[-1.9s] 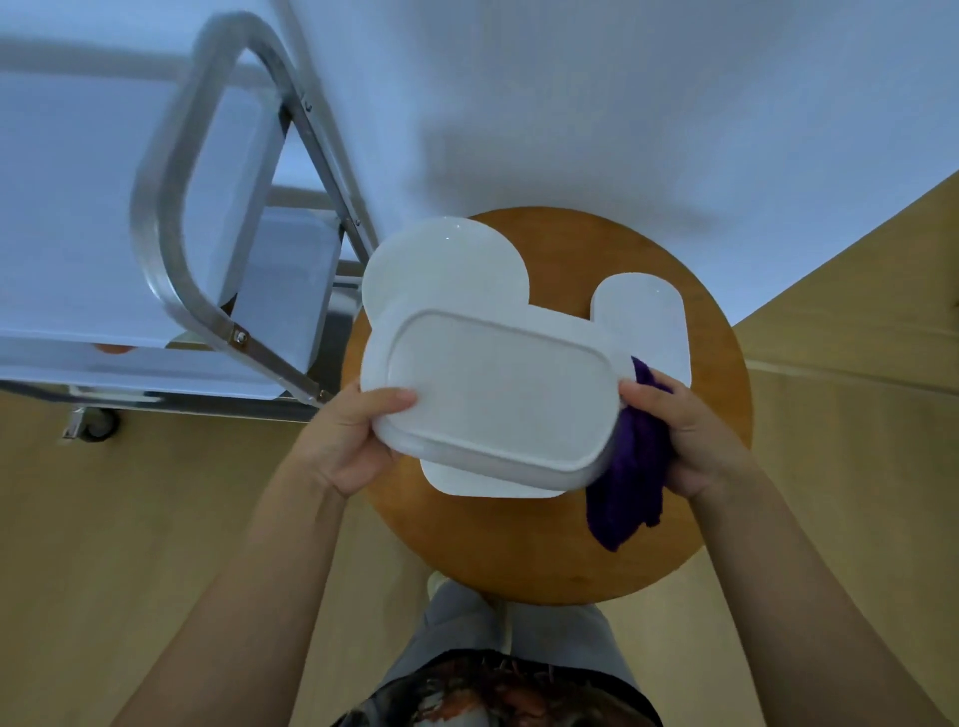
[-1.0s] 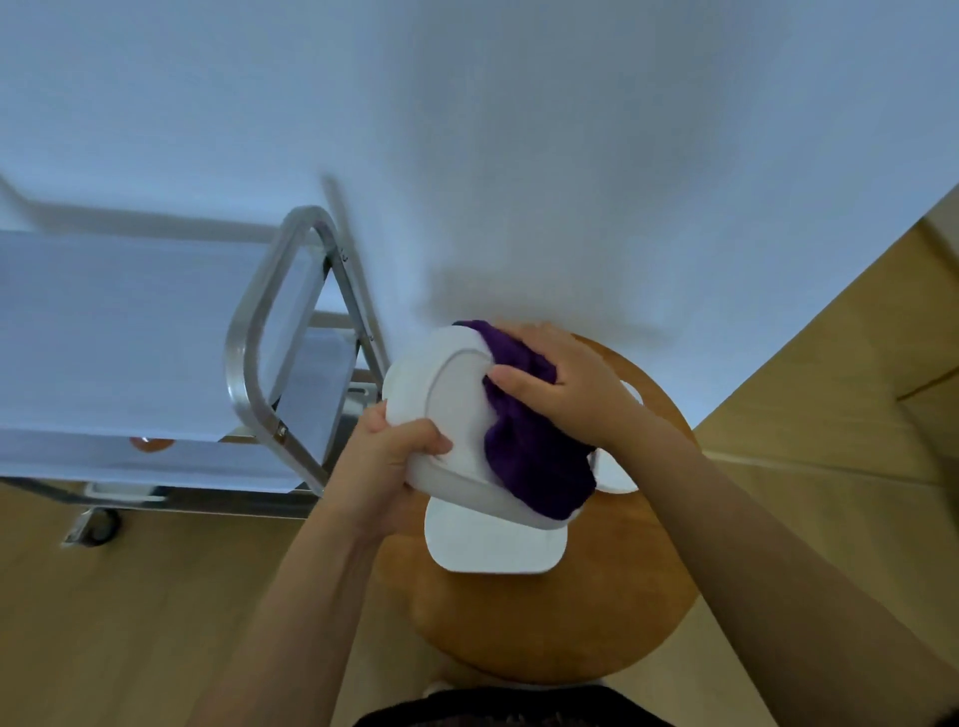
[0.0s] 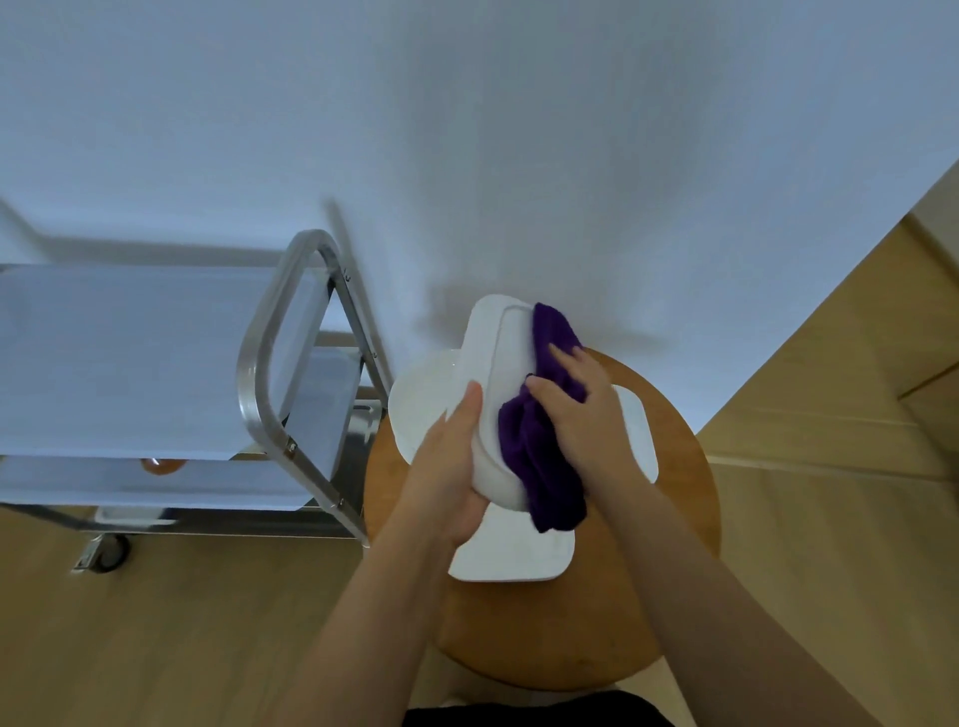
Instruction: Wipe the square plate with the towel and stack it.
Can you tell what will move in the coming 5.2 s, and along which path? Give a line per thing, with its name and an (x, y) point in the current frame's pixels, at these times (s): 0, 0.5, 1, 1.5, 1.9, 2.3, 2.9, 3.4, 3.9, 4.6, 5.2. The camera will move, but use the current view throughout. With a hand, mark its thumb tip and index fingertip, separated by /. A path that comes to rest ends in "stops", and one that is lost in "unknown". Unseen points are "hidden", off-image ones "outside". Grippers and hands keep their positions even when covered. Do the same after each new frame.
purple towel: (539, 427) (512, 515) (645, 508) (704, 491) (684, 470) (681, 467) (615, 498) (563, 541) (579, 539) (543, 519) (527, 518)
white rectangular plate: (509, 402) (493, 406) (601, 440) (643, 443) (616, 431) stops
white rectangular plate: (512, 546) (512, 546) (512, 546) (512, 546) (512, 546) (512, 546) (512, 546) (503, 532) (500, 523) (506, 514) (515, 528)
left hand: (483, 384)/(504, 388) (453, 394)/(484, 410) (629, 468)/(615, 444) (614, 449)/(582, 430) (580, 466)/(581, 465) (591, 462)/(574, 459) (485, 519)/(464, 508) (437, 534)/(435, 540) (438, 519)/(434, 519) (433, 492)/(455, 496) (455, 502)/(489, 510)
right hand: (530, 375)/(545, 339) (514, 504)/(487, 474) (609, 427)/(609, 442) (659, 451)/(655, 448) (649, 429)/(648, 430) (665, 435)/(669, 430) (608, 474)/(611, 459) (561, 514)/(568, 495) (581, 510)/(591, 494) (530, 495)/(570, 454) (484, 509)/(518, 467)

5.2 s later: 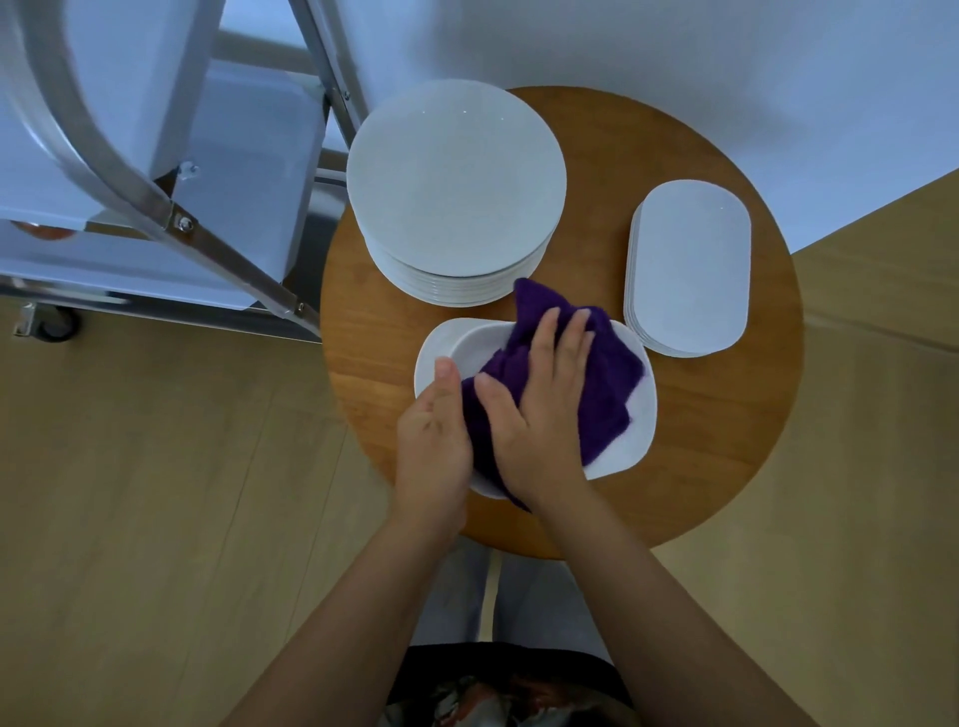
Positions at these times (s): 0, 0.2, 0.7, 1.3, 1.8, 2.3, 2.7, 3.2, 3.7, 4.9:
purple towel: (554, 387) (512, 390) (485, 402) (561, 388) (660, 269) (452, 263) (567, 277) (803, 223) (803, 346) hidden
white rectangular plate: (535, 403) (544, 410) (586, 389) (615, 351) (507, 299) (478, 412) hidden hidden hidden hidden
left hand: (441, 356)/(496, 367) (430, 352)/(483, 356) (400, 305)/(474, 340) (342, 174)/(438, 254) (234, 14)/(341, 171) outside/(343, 107) outside unknown
right hand: (488, 366)/(551, 304) (457, 430)/(450, 336) (419, 481)/(406, 358) (542, 544)/(478, 456) (693, 290)/(705, 147) (435, 377)/(321, 147) (449, 442)/(525, 191) unknown

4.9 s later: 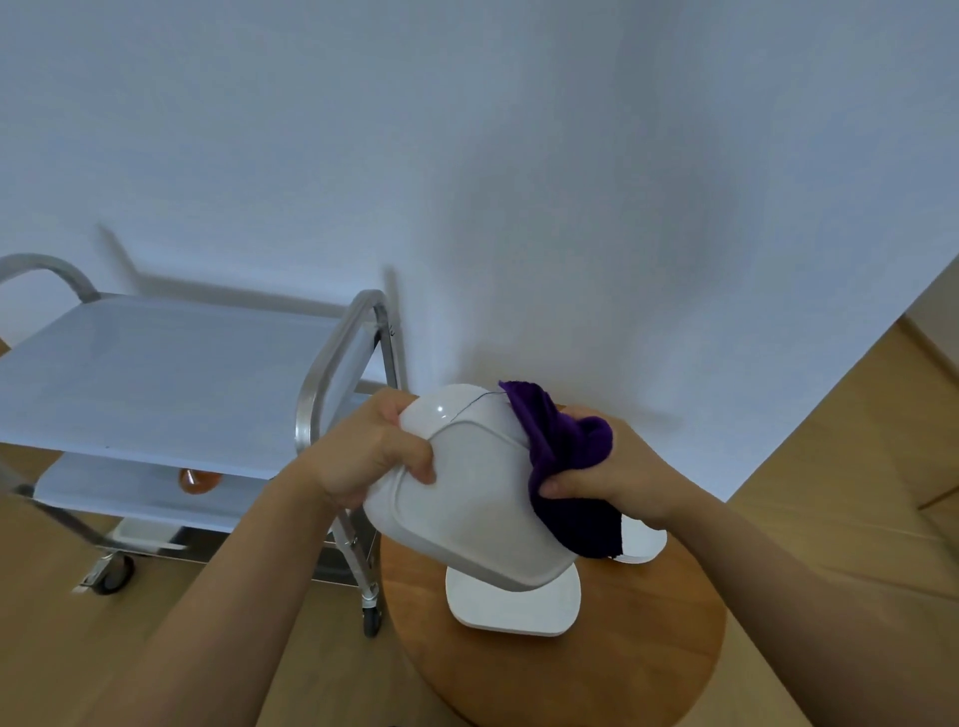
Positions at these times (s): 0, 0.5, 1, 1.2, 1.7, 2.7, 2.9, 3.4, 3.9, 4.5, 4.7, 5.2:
purple towel: (566, 465) (601, 433) (572, 418) (535, 439) (539, 448) (586, 446) (588, 424) (475, 444) (617, 552) (708, 552) (707, 541) (696, 560)
white rectangular plate: (479, 487) (500, 426) (527, 466) (510, 509) (533, 518) (503, 435) (500, 426) (498, 423) (525, 444) (651, 503) (656, 497) (635, 471)
left hand: (436, 477)/(461, 457) (442, 445)/(461, 399) (431, 372)/(453, 381) (485, 373)/(486, 390) (495, 442)/(491, 430) (448, 392)/(435, 384) (431, 373)/(440, 379) (417, 388)/(437, 401) (475, 395)/(486, 417) (615, 502)/(577, 487) (599, 526)/(603, 533) (588, 514)/(598, 525)
right hand: (540, 495)/(526, 435) (588, 400)/(598, 398) (538, 415)/(532, 403) (493, 450)/(493, 406) (511, 467)/(509, 420) (569, 448)/(605, 417) (578, 417)/(625, 365) (450, 492)/(429, 454) (616, 459)/(603, 492) (680, 500)/(677, 511) (673, 485)/(673, 510) (665, 514)/(671, 536)

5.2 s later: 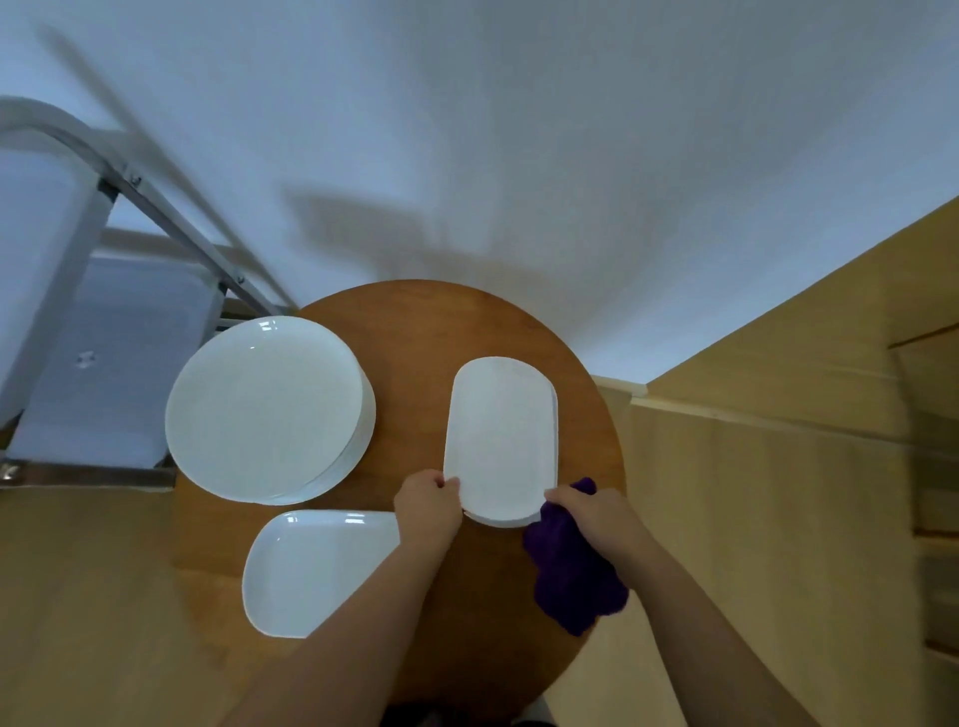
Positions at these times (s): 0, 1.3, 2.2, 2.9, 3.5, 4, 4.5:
purple towel: (571, 562) (443, 622) (411, 621) (120, 678) (111, 620) (225, 586) (65, 563)
white rectangular plate: (502, 439) (492, 468) stops
white rectangular plate: (322, 570) (338, 571) (328, 590) (303, 609) outside outside outside
left hand: (447, 475)/(454, 498) (241, 579)/(247, 576) (248, 588)/(263, 584) (177, 599)/(205, 584) outside outside outside
right hand: (543, 491)/(549, 516) (444, 566)/(475, 571) (407, 583)/(445, 580) outside/(84, 638) (90, 709)/(46, 577) (155, 608)/(305, 535) (27, 594)/(67, 450)

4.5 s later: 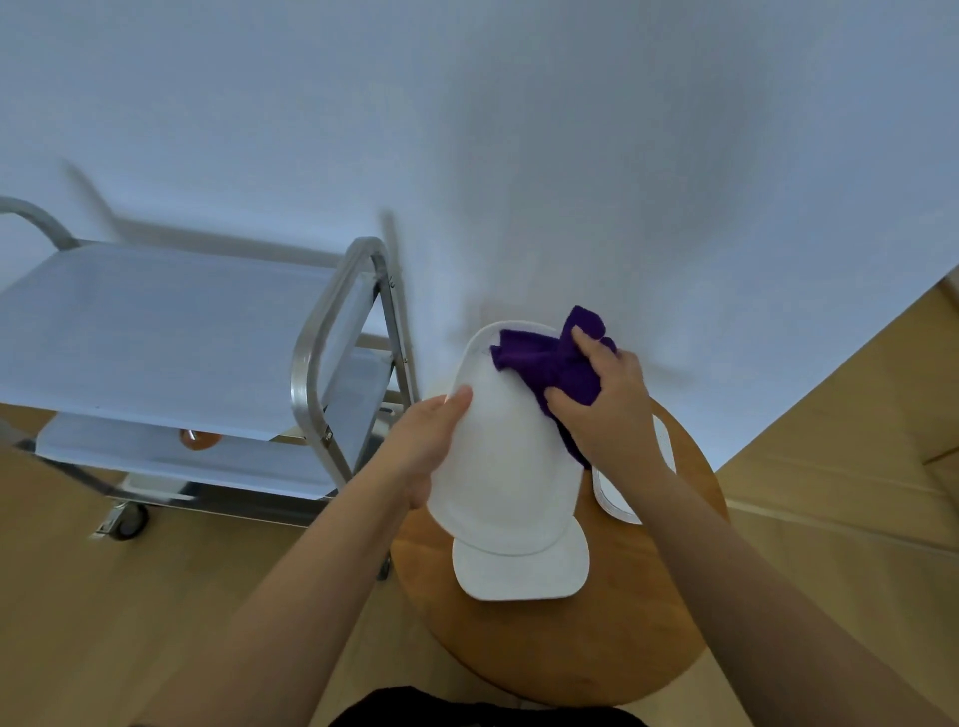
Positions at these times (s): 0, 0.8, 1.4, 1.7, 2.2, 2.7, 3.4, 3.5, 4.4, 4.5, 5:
purple towel: (559, 372) (519, 348) (466, 475) (483, 453) (577, 471) (474, 406) (552, 406) (550, 423) (626, 367) (603, 386) (582, 399)
white rectangular plate: (509, 438) (504, 422) (464, 406) (465, 394) (470, 396) (458, 527) (480, 455) (472, 438) (514, 405) (491, 371) (487, 389)
left hand: (469, 387)/(482, 410) (446, 362)/(487, 387) (390, 348)/(424, 376) (410, 351)/(446, 376) (417, 400)/(424, 372) (471, 472)/(495, 434) (439, 407)/(468, 374) (428, 394)/(449, 356) (453, 363)/(476, 357) (449, 358)/(472, 337) (436, 351)/(473, 366)
right hand: (545, 382)/(575, 324) (501, 397)/(512, 324) (454, 565)/(438, 482) (471, 497)/(469, 439) (555, 457)/(550, 413) (481, 451)/(439, 366) (512, 419)/(530, 361) (508, 433)/(529, 377) (592, 358)/(615, 317) (575, 375)/(595, 335) (574, 380)/(580, 364)

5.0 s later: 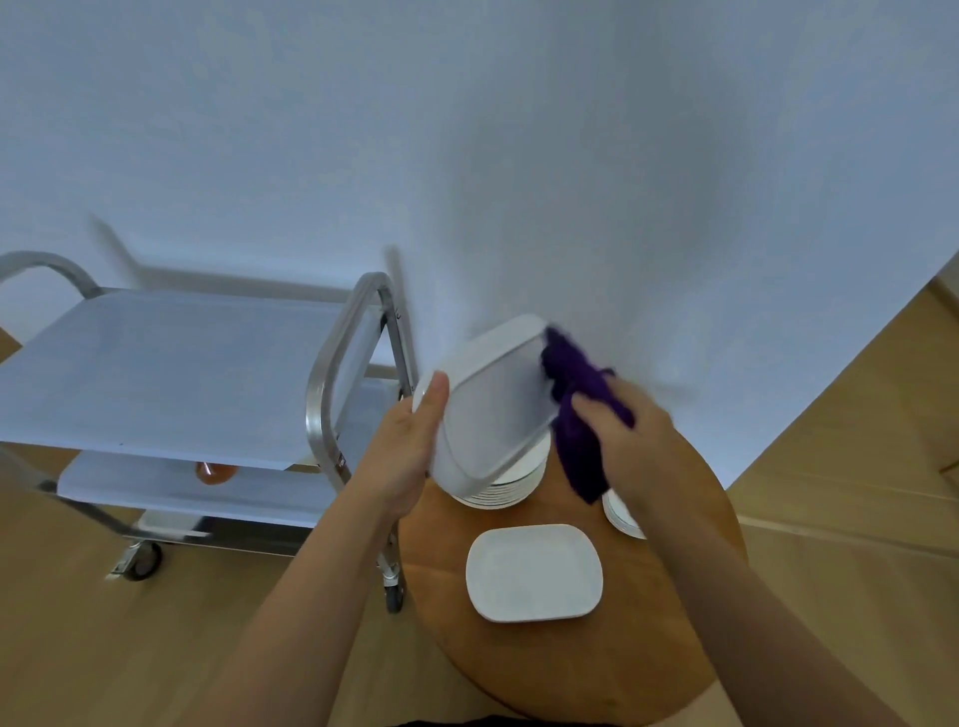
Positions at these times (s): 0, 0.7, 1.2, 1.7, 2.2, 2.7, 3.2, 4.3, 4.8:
purple towel: (580, 411) (515, 502) (609, 452) (530, 422) (634, 529) (720, 517) (719, 515) (581, 563) (583, 562)
white rectangular plate: (491, 405) (473, 375) (534, 425) (524, 431) (569, 454) (655, 467) (650, 463) (638, 468) (638, 468)
left hand: (443, 371)/(477, 384) (436, 349)/(456, 382) (550, 462)/(500, 396) (460, 422)/(479, 413) (527, 450)/(518, 455) (612, 479)/(603, 485) (610, 502)/(595, 499) (468, 581)/(462, 586) (467, 550)/(463, 558)
right hand: (572, 393)/(576, 378) (511, 485)/(497, 479) (576, 435)/(585, 424) (525, 465)/(520, 436) (620, 522)/(625, 532) (706, 511)/(712, 513) (704, 509)/(710, 508) (569, 558)/(573, 550) (570, 559)/(575, 551)

